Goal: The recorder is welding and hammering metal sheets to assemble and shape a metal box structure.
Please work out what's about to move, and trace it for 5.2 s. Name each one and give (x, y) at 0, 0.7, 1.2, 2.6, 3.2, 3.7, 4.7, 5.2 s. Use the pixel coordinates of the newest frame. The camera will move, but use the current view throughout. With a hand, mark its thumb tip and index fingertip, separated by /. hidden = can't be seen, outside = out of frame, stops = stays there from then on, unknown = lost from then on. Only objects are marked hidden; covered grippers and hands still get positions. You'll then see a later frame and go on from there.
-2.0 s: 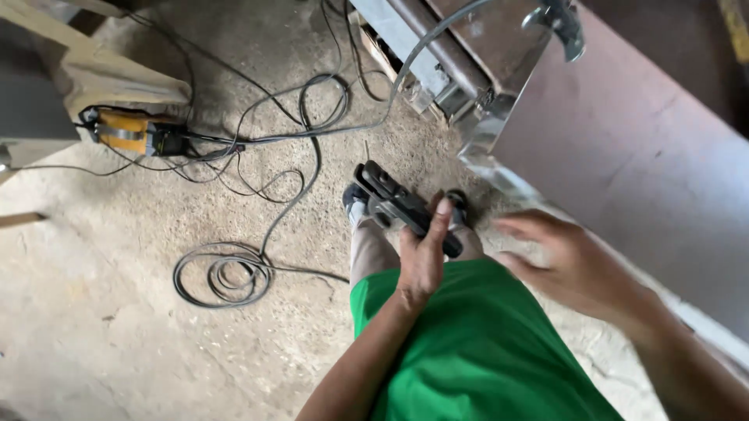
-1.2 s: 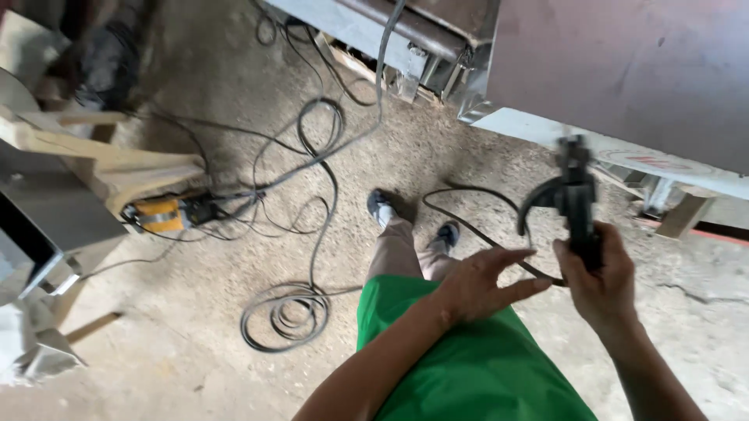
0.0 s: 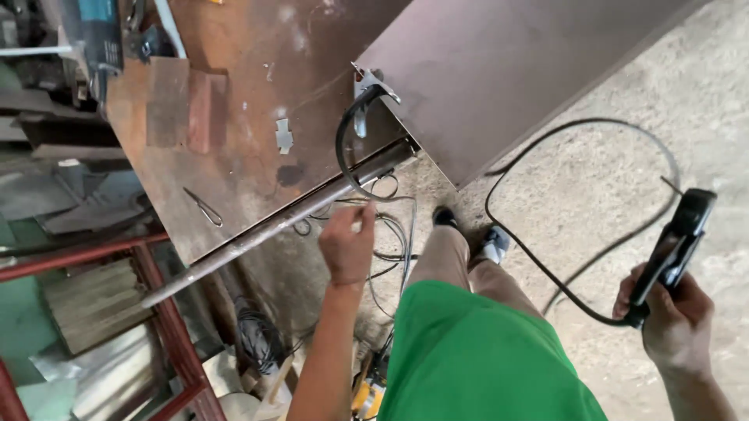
black welding electrode holder: (671, 251) (494, 312) (407, 282) (428, 250) (436, 254) (436, 244) stops
left hand: (373, 206)/(366, 211) (387, 223)/(382, 185) (412, 249)/(435, 167) (407, 273)/(440, 171) (415, 276)/(436, 169) (411, 262)/(439, 167) (410, 258)/(437, 166) (403, 274)/(443, 171)
right hand: (647, 282)/(638, 274) (468, 313)/(462, 311) (393, 281)/(376, 283) (419, 255)/(404, 262) (427, 255)/(411, 264) (426, 245)/(407, 258) (427, 242)/(407, 254) (418, 250)/(406, 257)

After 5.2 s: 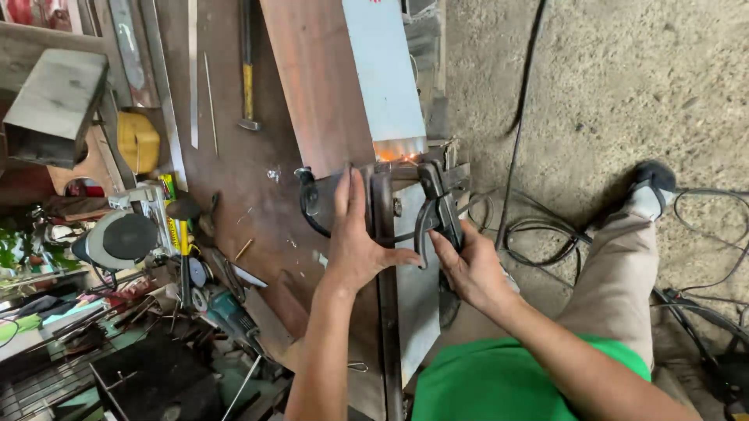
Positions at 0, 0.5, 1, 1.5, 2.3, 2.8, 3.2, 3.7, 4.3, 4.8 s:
black welding electrode holder: (440, 213) (432, 212) (431, 221) (462, 207) (452, 202) (452, 200) (492, 224) (599, 280) outside hidden
left hand: (427, 266)/(354, 169) (424, 269)/(356, 169) (385, 279)/(349, 214) (446, 241)/(358, 170) (439, 235)/(360, 172) (441, 235)/(361, 172) (423, 225)/(356, 173) (452, 277)/(438, 286) (559, 215)/(550, 215) outside
right hand: (430, 233)/(439, 249) (422, 232)/(434, 247) (426, 234)/(434, 248) (452, 219)/(457, 247) (445, 216)/(449, 239) (446, 216)/(449, 239) (483, 227)/(481, 254) (586, 280)/(581, 291) outside outside

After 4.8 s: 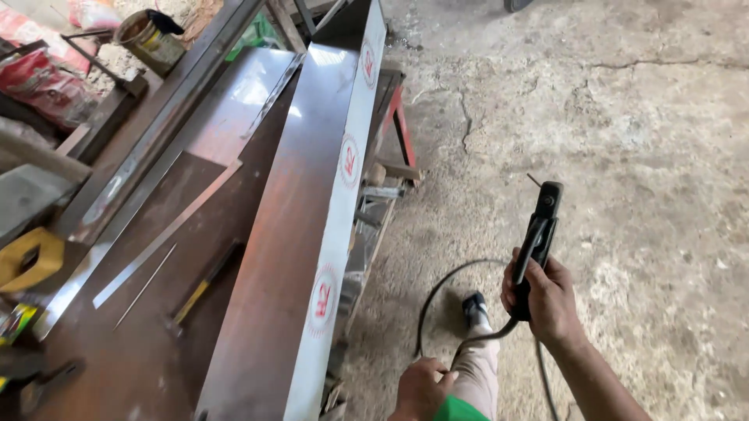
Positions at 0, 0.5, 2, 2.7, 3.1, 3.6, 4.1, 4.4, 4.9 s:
black welding electrode holder: (536, 246) (508, 67) outside (407, 3) (407, 1) (406, 8) stops
left hand: (450, 373)/(441, 374) (446, 127)/(435, 141) outside outside outside outside outside stops
right hand: (522, 254)/(513, 258) (505, 77)/(498, 85) outside/(418, 2) (404, 4)/(413, 9) (405, 3)/(413, 7) (405, 8)/(410, 16) (408, 13)/(414, 19) stops

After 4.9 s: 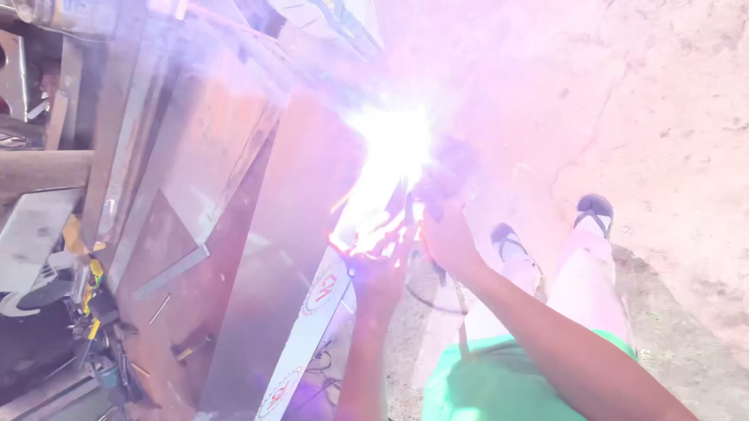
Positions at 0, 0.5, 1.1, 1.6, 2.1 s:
black welding electrode holder: (426, 199) (433, 200) (431, 200) (431, 199) (512, 213)
left hand: (417, 224)/(409, 215) (424, 225)/(412, 214) (420, 221)/(411, 208) (421, 222)/(411, 210) (415, 242)/(400, 236)
right hand: (419, 209)/(420, 234) (426, 203)/(426, 233) (422, 204)/(425, 226) (424, 201)/(426, 226) (502, 218)/(506, 235)

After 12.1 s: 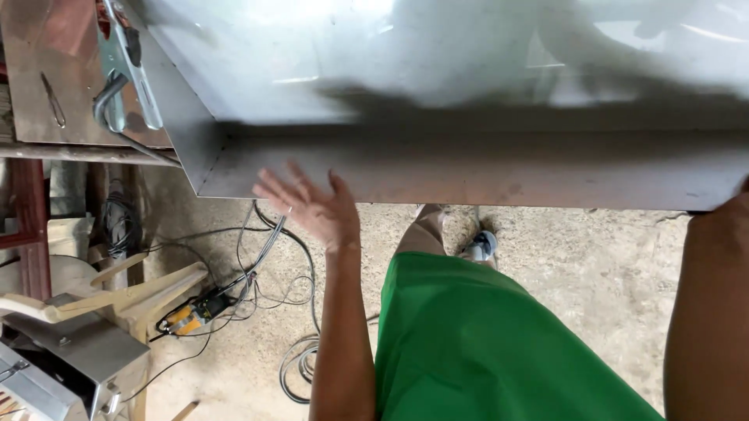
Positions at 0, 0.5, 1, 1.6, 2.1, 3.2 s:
long folded sheet metal box: hidden hidden (472, 93) (586, 109) (583, 110) (605, 99)
left hand: (328, 170)/(285, 154) (383, 105)/(372, 115) (458, 23)/outside outside outside outside

